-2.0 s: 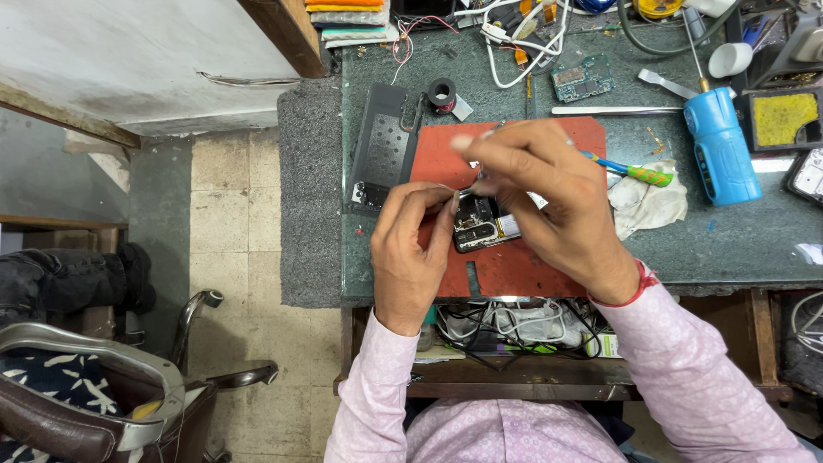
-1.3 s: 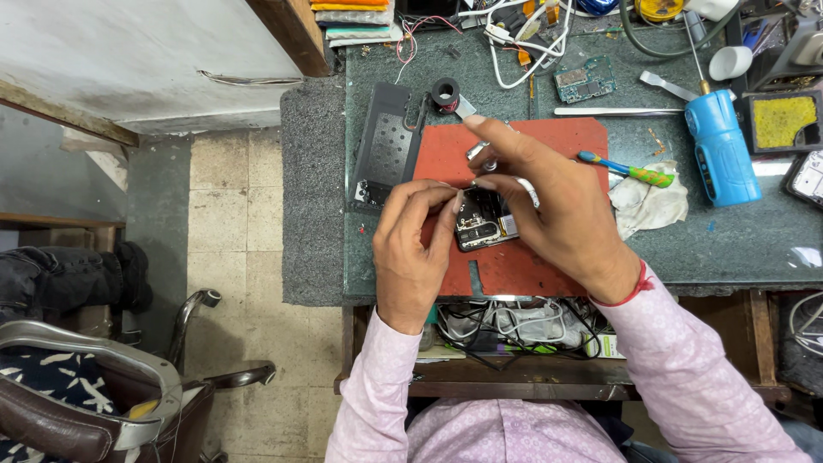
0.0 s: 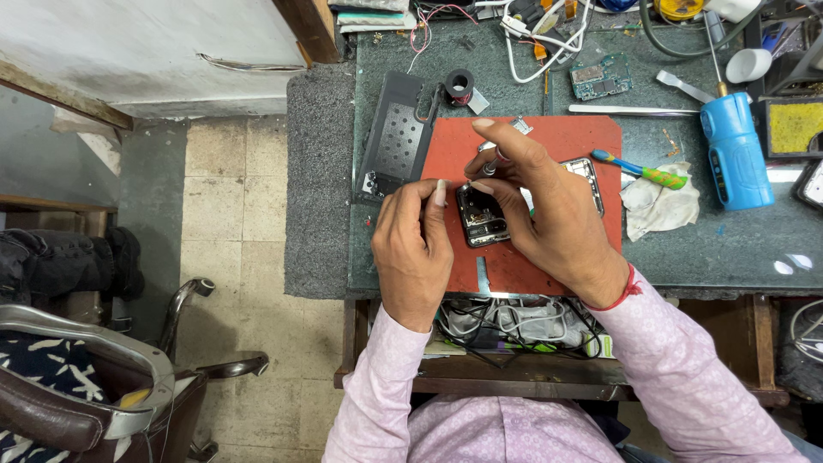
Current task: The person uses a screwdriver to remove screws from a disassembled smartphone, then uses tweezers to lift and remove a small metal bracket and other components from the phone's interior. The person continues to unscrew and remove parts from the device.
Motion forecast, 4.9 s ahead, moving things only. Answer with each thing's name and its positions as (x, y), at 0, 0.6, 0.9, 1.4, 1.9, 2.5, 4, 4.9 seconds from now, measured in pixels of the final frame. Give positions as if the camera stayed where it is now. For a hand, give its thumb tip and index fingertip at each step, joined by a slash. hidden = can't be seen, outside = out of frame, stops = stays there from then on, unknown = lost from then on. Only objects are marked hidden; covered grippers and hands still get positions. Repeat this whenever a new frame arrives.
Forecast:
silver precision screwdriver with red cap: (489, 168) (473, 171) (471, 174) (457, 204) (465, 180) hidden (507, 156) (492, 175)
left hand: (441, 189)/(438, 188) (444, 191)/(440, 195) (438, 188)/(434, 186) (437, 196)/(431, 185) (440, 191)/(432, 188) (443, 190)/(436, 190) (459, 200)/(451, 192) (443, 189)/(440, 185)
right hand: (487, 184)/(485, 121) (491, 188)/(460, 148) (491, 185)/(449, 140) (463, 195)/(441, 172) (497, 196)/(447, 151) (480, 177)/(446, 149) (491, 167)/(525, 106) (480, 189)/(486, 123)

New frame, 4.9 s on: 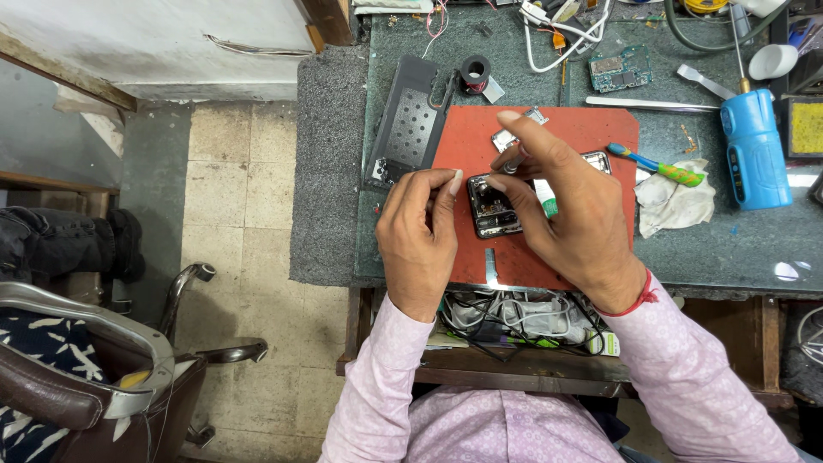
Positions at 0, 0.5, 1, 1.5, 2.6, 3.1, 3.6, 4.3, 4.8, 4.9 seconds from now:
silver precision screwdriver with red cap: (509, 166) (488, 176) (489, 177) (490, 178) (539, 140) (527, 144) (540, 153) (515, 176) (492, 199) (492, 199)
left hand: (456, 179)/(453, 175) (455, 182)/(451, 175) (457, 181)/(451, 174) (459, 181)/(454, 172) (461, 183)/(458, 176) (473, 192)/(468, 182) (464, 187)/(464, 181) stops
right hand: (495, 180)/(507, 111) (525, 191)/(480, 151) (506, 197)/(479, 161) (521, 185)/(476, 135) (524, 157)/(564, 80) (508, 159)/(552, 92) (522, 164)/(562, 102) (498, 190)/(515, 124) (515, 209)/(473, 169) (506, 218)/(476, 183)

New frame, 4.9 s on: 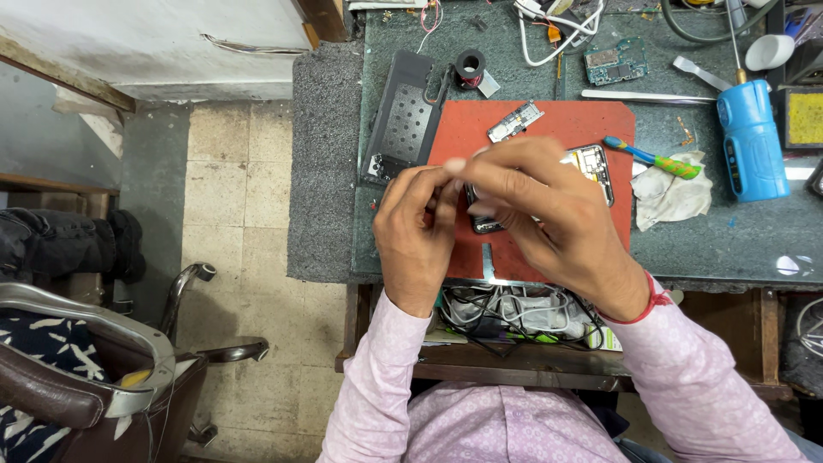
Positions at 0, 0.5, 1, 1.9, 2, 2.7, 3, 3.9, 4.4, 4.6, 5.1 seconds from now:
silver precision screwdriver with red cap: (487, 192) (490, 194) (501, 172) (532, 142) (543, 140) (655, 139) (677, 137) (701, 135) (724, 136) (733, 130) (700, 123)
left hand: (455, 181)/(454, 165) (460, 182)/(458, 173) (466, 184)/(462, 174) (473, 190)/(472, 180) (472, 187)/(469, 179) (492, 160)/(489, 149) (506, 135)/(505, 124) (559, 203)/(529, 171) (562, 200)/(537, 161) (524, 182)/(522, 163) (498, 182)/(482, 166)
right hand: (503, 211)/(471, 176) (515, 193)/(464, 157) (504, 197)/(489, 127) (518, 158)/(557, 93) (528, 156)/(576, 89) (619, 147)/(677, 105) (622, 146)/(681, 109) (633, 144)/(693, 113) (641, 141)/(700, 114) (645, 140)/(706, 114) (639, 153)/(697, 117)

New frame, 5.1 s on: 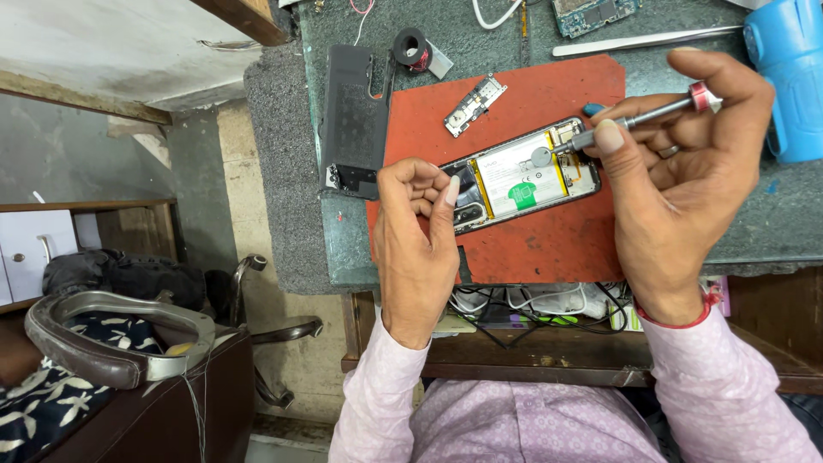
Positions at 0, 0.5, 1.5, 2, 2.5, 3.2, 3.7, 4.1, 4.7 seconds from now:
silver precision screwdriver with red cap: (624, 123) (637, 82) (569, 161) stops
opened smartphone with exposed battery: (514, 179) (524, 206) (526, 211) (529, 220) (532, 232) (530, 240) (532, 245) stops
long metal tweezers: (643, 41) (643, 41) (643, 41) (643, 41) (616, 53) (616, 127) (572, 154) stops
left hand: (451, 188)/(430, 173) (466, 193)/(452, 181) (493, 218)/(457, 167) (499, 222)/(467, 163) (477, 227)/(478, 162) (479, 219)/(481, 157) (492, 227)/(475, 164) (492, 230)/(469, 163) (496, 234)/(469, 164)
right hand: (610, 134)/(681, 79) (625, 108)/(667, 37) (540, 265)/(561, 182) (529, 280)/(562, 207) (677, 74)/(669, 48) (607, 155)/(620, 106) (556, 177)/(579, 129) (550, 179)/(573, 137) (551, 173)/(571, 127)

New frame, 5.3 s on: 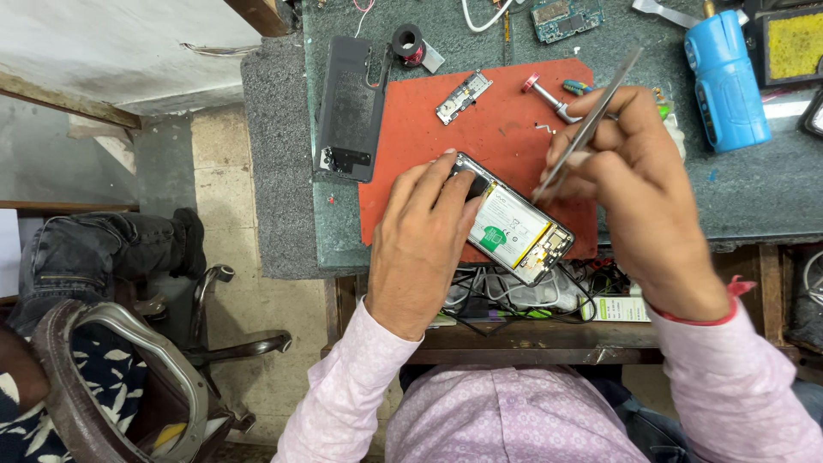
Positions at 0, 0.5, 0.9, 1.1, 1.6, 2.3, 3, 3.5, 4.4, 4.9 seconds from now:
silver precision screwdriver with red cap: (550, 102) (550, 102) (550, 102) (550, 102) (550, 102) (569, 78) (727, 27) (520, 106) (505, 36) (539, 38)
opened smartphone with exposed battery: (502, 224) (498, 224) (495, 221) (492, 222) (506, 216) (506, 215) (504, 198) stops
long metal tweezers: (588, 125) hidden hidden hidden hidden (573, 48) stops
left hand: (478, 205)/(465, 171) (469, 208)/(473, 185) (475, 211)/(471, 187) (477, 210)/(470, 186) (487, 215)/(475, 181) (533, 285)/(497, 187) (563, 255)/(516, 173) (426, 209)/(414, 199) (442, 108)/(440, 94) (438, 104)/(438, 93)
right hand: (581, 156)/(572, 108) (526, 224)/(496, 180) (519, 232)/(495, 185) (526, 232)/(495, 186) (630, 162)/(650, 94) (572, 116)/(576, 72) (673, 85)/(699, 62) (533, 131)/(561, 102) (527, 68)/(583, 4) (535, 69)/(598, 3)

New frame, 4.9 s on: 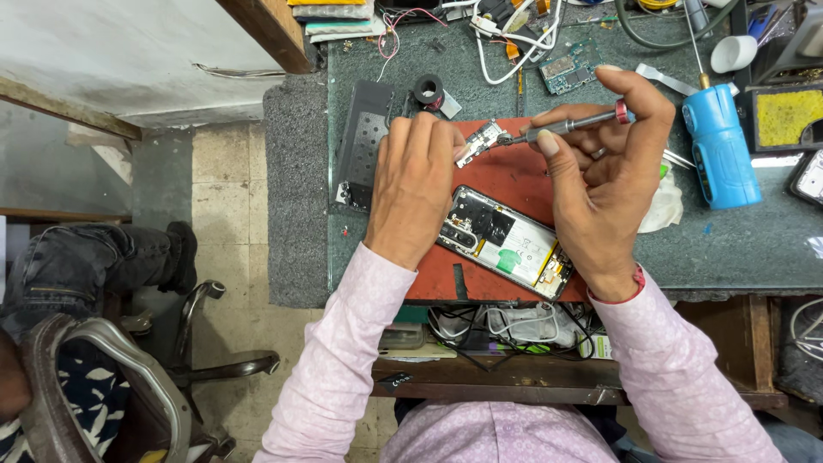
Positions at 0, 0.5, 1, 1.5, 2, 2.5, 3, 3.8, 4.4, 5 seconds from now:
silver precision screwdriver with red cap: (566, 127) (568, 136) (571, 145) (579, 144) (576, 144) (579, 142) (581, 146) (538, 163) (493, 173) (522, 176)
left hand: (452, 155)/(453, 147) (423, 185)/(416, 180) (422, 185)/(420, 175) (400, 184)/(406, 167) (466, 159)/(449, 149) (461, 141)/(447, 146) (431, 170)/(429, 169) (407, 202)/(409, 183) (414, 206)/(404, 177) (447, 212)/(438, 201)
right hand: (547, 134)/(608, 86) (553, 145)/(611, 100) (560, 155)/(614, 109) (564, 153)/(619, 108) (561, 149)/(621, 108) (565, 149)/(625, 107) (568, 151)/(631, 109) (524, 177)/(564, 131) (475, 185)/(500, 140) (507, 183)/(544, 145)

